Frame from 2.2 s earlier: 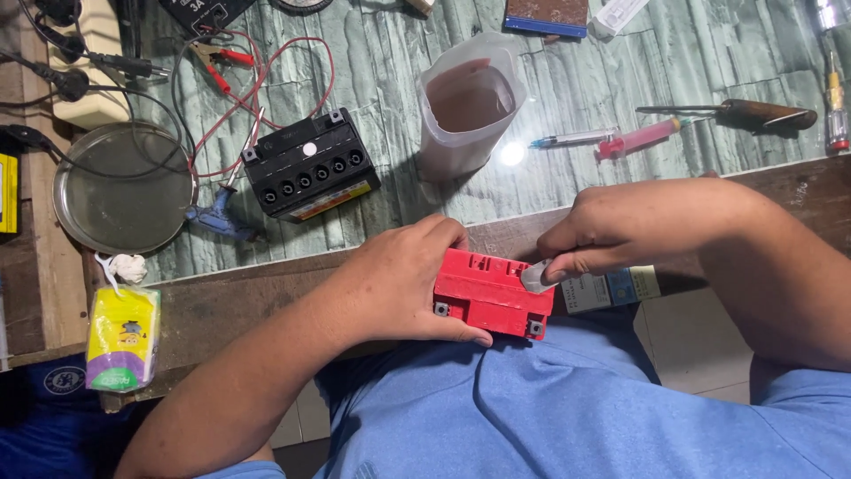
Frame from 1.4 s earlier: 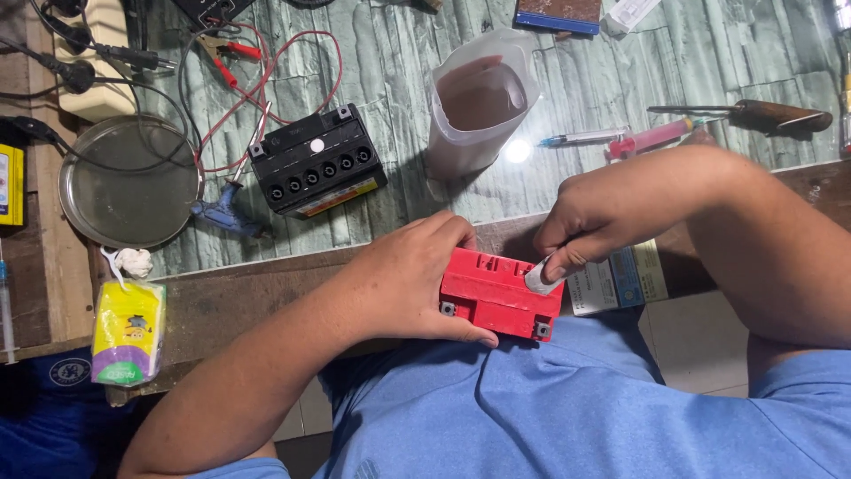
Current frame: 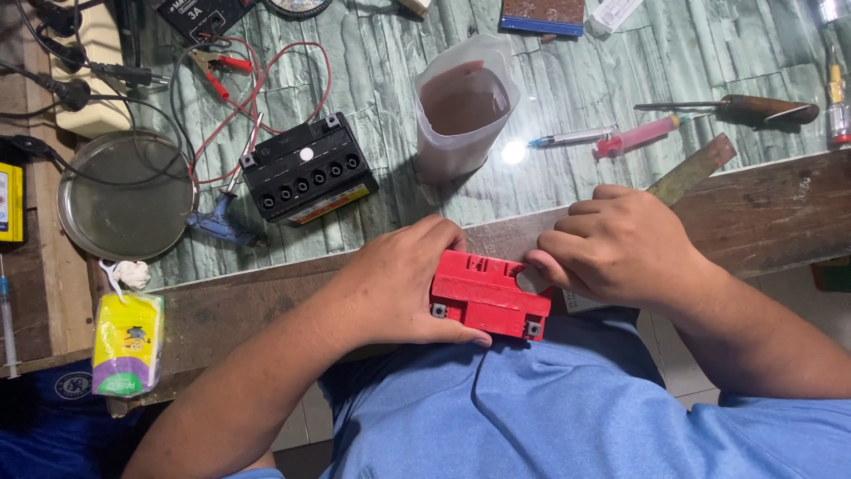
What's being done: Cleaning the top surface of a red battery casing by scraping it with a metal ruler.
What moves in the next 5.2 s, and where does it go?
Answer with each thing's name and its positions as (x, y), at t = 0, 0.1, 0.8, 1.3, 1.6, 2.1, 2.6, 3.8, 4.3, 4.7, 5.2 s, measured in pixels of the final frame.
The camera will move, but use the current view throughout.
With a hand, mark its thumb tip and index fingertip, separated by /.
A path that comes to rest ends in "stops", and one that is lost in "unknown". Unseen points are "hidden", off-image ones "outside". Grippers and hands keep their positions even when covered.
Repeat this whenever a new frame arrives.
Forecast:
red-topped battery: (489, 295) (490, 295) (491, 295) (490, 296) (490, 294) (491, 296) (492, 283) (497, 282) (491, 293) (488, 292) (494, 265)
metal ruler: (628, 213) (631, 213) (618, 232) (635, 222) (631, 221) (621, 217) (634, 214) (642, 292) (624, 350) (616, 319) (647, 273)
left hand: (487, 349)/(456, 260) (488, 349)/(456, 260) (488, 348)/(456, 261) (488, 351)/(456, 261) (486, 351)/(453, 261) (486, 350)/(456, 260) (485, 337)/(464, 244) (489, 341)/(476, 217) (454, 362)/(489, 235) (463, 350)/(476, 260) (478, 330)/(476, 231)
right hand: (529, 251)/(567, 254) (530, 254)/(570, 257) (533, 259)/(574, 267) (533, 257)/(574, 260) (534, 255)/(572, 262) (530, 255)/(569, 258) (537, 239)/(559, 248) (585, 283)/(621, 289) (563, 343)/(570, 330) (545, 317)/(573, 307) (562, 286)/(590, 274)

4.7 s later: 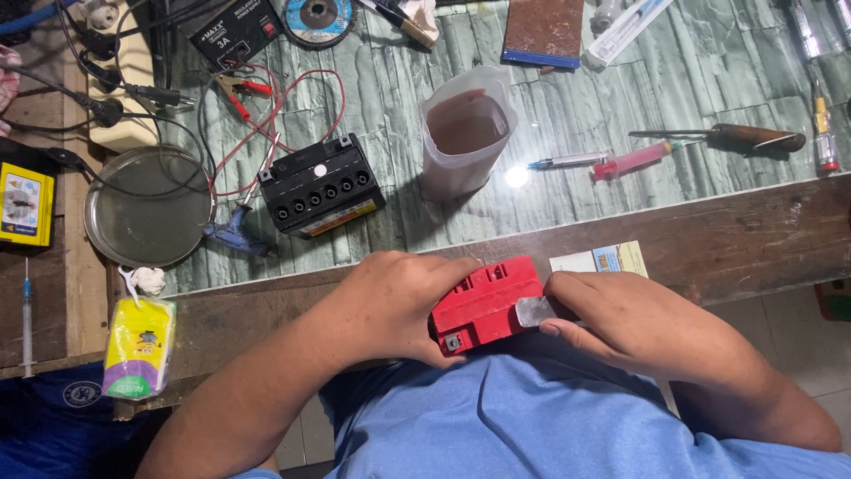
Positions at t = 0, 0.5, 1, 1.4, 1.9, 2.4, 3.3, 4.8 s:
red-topped battery: (488, 303) (494, 278) stops
metal ruler: (612, 333) (641, 289) (674, 277) (685, 280) (691, 268) (691, 269) (663, 273) (659, 278)
left hand: (462, 359)/(477, 272) (477, 341)/(477, 245) (482, 340)/(505, 226) stops
right hand: (542, 330)/(570, 321) (560, 300)/(587, 289) (562, 296)/(570, 264) (560, 299)/(575, 264) (569, 298)/(592, 272) (565, 296)/(589, 272) (554, 289)/(573, 271) (553, 290)/(578, 271)

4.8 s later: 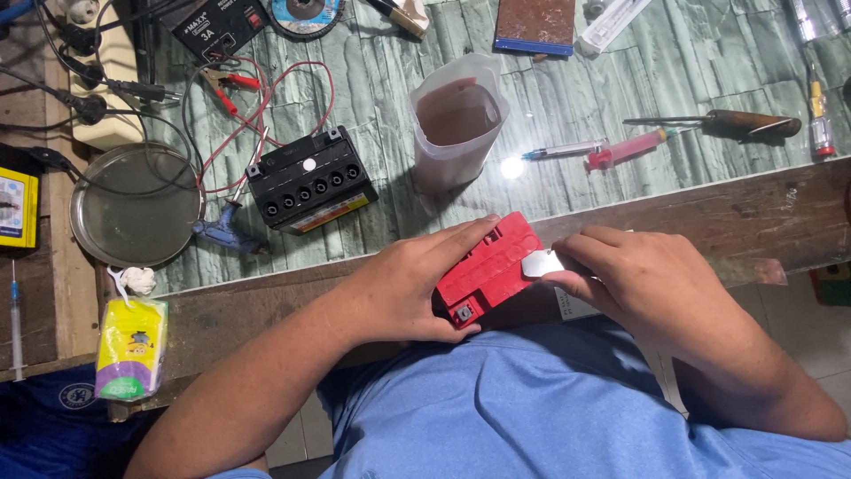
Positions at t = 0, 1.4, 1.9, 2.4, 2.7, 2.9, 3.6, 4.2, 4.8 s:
metal ruler: (653, 267) (656, 270) (637, 265) (650, 273) (652, 276) (658, 278) (658, 276) (632, 278) (610, 270)
right hand: (548, 282)/(573, 263) (533, 294)/(580, 272) (531, 289)/(572, 270) (534, 298)/(579, 274) (529, 303)/(568, 284) (533, 304)/(565, 285) (519, 299)/(557, 281) (515, 302)/(546, 280) (522, 299)/(563, 276)

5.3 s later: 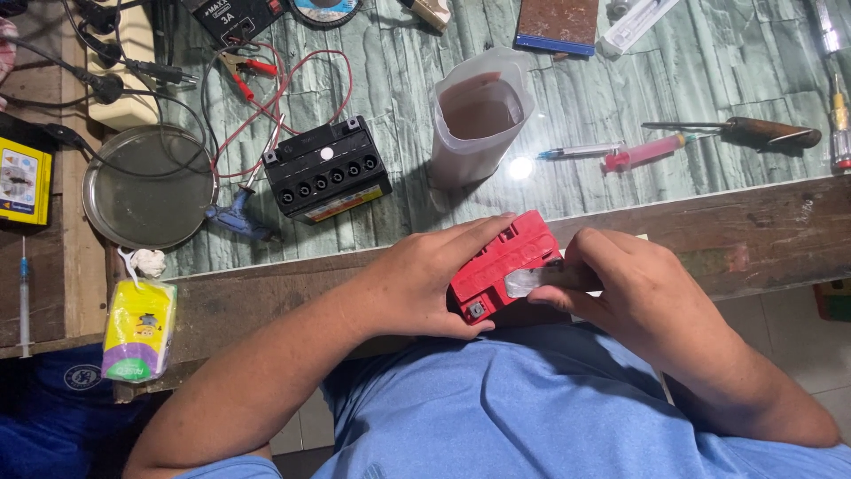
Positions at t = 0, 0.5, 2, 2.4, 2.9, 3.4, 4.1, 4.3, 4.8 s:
metal ruler: (628, 270) (641, 278) (652, 279) (650, 280) (636, 279) (629, 287) stops
left hand: (490, 330)/(512, 213) (489, 332)/(510, 214) (485, 328)/(512, 215) (485, 328)/(516, 212) (487, 337)/(518, 214) (482, 345)/(517, 218) (478, 344)/(516, 214) (478, 341)/(516, 213) (473, 334)/(513, 213)
right hand: (536, 296)/(595, 283) (538, 304)/(583, 283) (566, 304)/(571, 274) (558, 299)/(591, 283) (550, 294)/(572, 280) (553, 310)/(581, 279) (557, 306)/(592, 290) stops

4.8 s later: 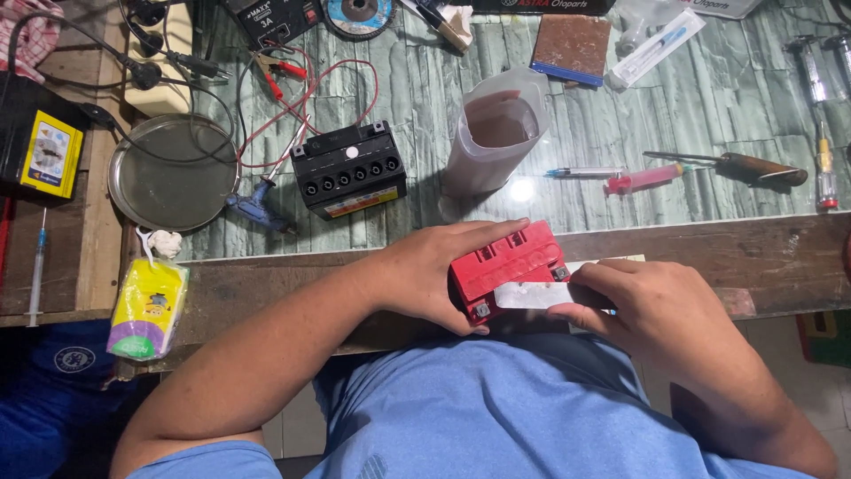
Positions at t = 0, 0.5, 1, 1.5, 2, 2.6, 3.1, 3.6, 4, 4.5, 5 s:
red-topped battery: (507, 269) (507, 266) (507, 266) (506, 277) (508, 281) (509, 283) (511, 283) (511, 282) (514, 282) stops
metal ruler: (625, 298) (626, 289) (627, 293) (625, 269) (622, 269) (624, 271) (627, 271) (625, 271) (638, 271) (652, 281) (663, 290)
left hand: (477, 333)/(523, 221) (479, 336)/(522, 220) (482, 337)/(522, 220) (472, 356)/(511, 212) (494, 356)/(544, 255) (496, 353)/(545, 256) (497, 355)/(544, 260) (502, 359)/(538, 258) (517, 360)/(534, 255) (539, 360)/(531, 250) (507, 342)/(532, 272)
right hand: (555, 315)/(591, 299) (549, 306)/(589, 300) (551, 306)/(592, 304) (554, 309)/(580, 282) (555, 313)/(580, 282) (557, 312)/(582, 283) (559, 314)/(582, 282) (560, 313)/(579, 279) (566, 314)/(589, 285) (566, 313)/(603, 294) (613, 312)/(626, 284)

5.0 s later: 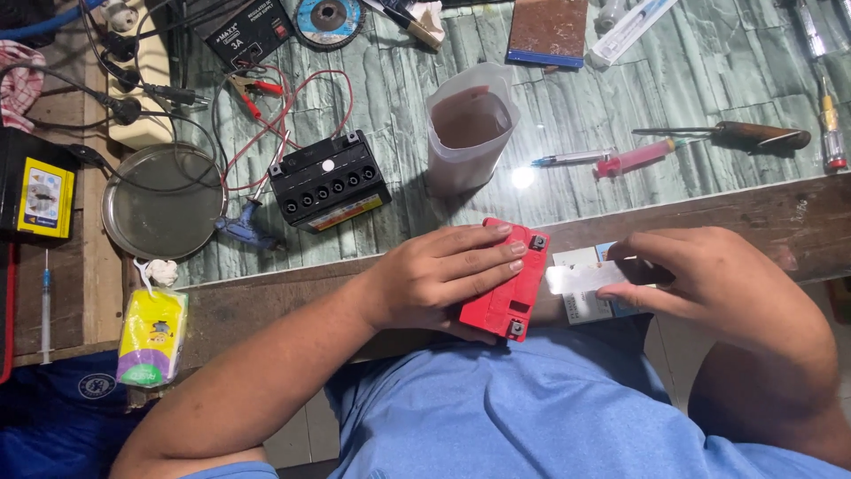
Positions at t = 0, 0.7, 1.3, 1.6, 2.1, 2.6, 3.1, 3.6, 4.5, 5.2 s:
red-topped battery: (505, 281) (513, 276) (515, 275) (518, 270) (518, 269) (518, 268) (518, 269) (512, 268) (505, 284) (507, 286)
metal ruler: (658, 271) (613, 230) (714, 255) (705, 257) (701, 265) (698, 286) (692, 290) (684, 271) (667, 216) (671, 178)
left hand: (497, 342)/(515, 269) (514, 346)/(514, 276) (500, 348)/(503, 290) (521, 340)/(512, 279) (529, 333)/(510, 295) (526, 334)/(511, 294) (529, 337)/(529, 241) (526, 363)/(513, 208) (522, 341)/(499, 230) (522, 340)/(511, 228)
right hand: (608, 299)/(621, 269) (579, 248)/(594, 250) (765, 223)/(765, 230) (734, 233)/(749, 236) (739, 249)/(752, 254) (756, 276)/(717, 285) (693, 273)/(665, 284) (691, 264)/(654, 271) (614, 217)/(603, 259) (600, 188)/(597, 242)

